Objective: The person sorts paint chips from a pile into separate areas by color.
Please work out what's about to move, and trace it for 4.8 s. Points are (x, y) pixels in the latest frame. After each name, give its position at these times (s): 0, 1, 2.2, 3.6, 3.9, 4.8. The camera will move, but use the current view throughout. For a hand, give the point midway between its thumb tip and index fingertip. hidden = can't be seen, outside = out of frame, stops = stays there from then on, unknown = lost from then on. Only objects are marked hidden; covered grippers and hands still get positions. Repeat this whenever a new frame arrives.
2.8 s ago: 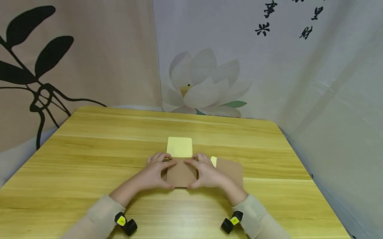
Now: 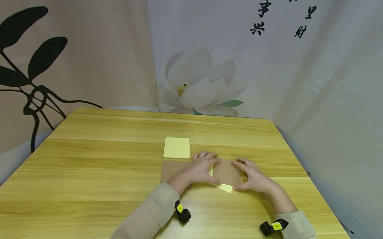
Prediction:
brown square paint chip: (227, 173) (228, 173) (204, 173) (175, 173) (176, 175) (181, 181)
left hand: (217, 171) (218, 173) (196, 174) (168, 176) (167, 177) (174, 175)
right hand: (229, 174) (227, 174) (206, 175) (178, 177) (177, 177) (188, 176)

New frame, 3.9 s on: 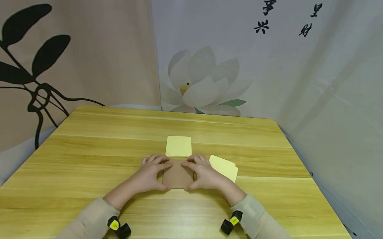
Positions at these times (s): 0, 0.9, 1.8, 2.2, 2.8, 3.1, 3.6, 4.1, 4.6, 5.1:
brown square paint chip: (178, 174) (183, 181) stops
yellow square paint chip: (222, 169) (222, 169) (222, 169) (222, 169) (222, 171) (222, 172) (221, 171) (212, 169) (194, 163) (186, 156)
left hand: (169, 175) (176, 174) (204, 168) (210, 168) (212, 170) (212, 171) (212, 171) (204, 169) (187, 165) (179, 157)
right hand: (179, 176) (190, 175) (217, 172) (221, 173) (221, 173) (221, 174) (220, 173) (212, 170) (196, 165) (187, 158)

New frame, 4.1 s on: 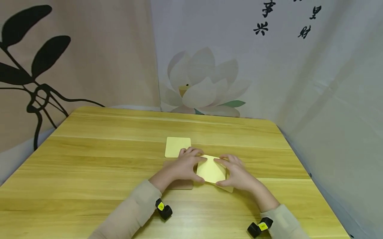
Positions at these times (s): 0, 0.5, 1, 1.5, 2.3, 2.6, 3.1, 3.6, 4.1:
yellow square paint chip: (211, 170) (194, 164) (186, 158) (179, 151) (178, 147) stops
left hand: (203, 170) (187, 166) (178, 158) (172, 152) (170, 149) (170, 148) (174, 149) (182, 155) (191, 161)
right hand: (211, 171) (195, 166) (186, 159) (180, 152) (178, 148) (178, 148) (185, 149) (196, 153) (209, 160)

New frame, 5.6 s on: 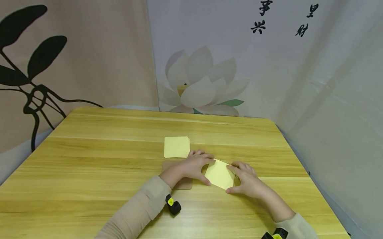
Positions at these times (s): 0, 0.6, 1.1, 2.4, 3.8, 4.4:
yellow square paint chip: (220, 175) (220, 175) (220, 175) (209, 165) (174, 146) (174, 147)
left hand: (210, 172) (210, 173) (211, 173) (201, 165) (168, 147) (167, 148)
right hand: (223, 177) (221, 178) (221, 177) (212, 167) (179, 147) (178, 148)

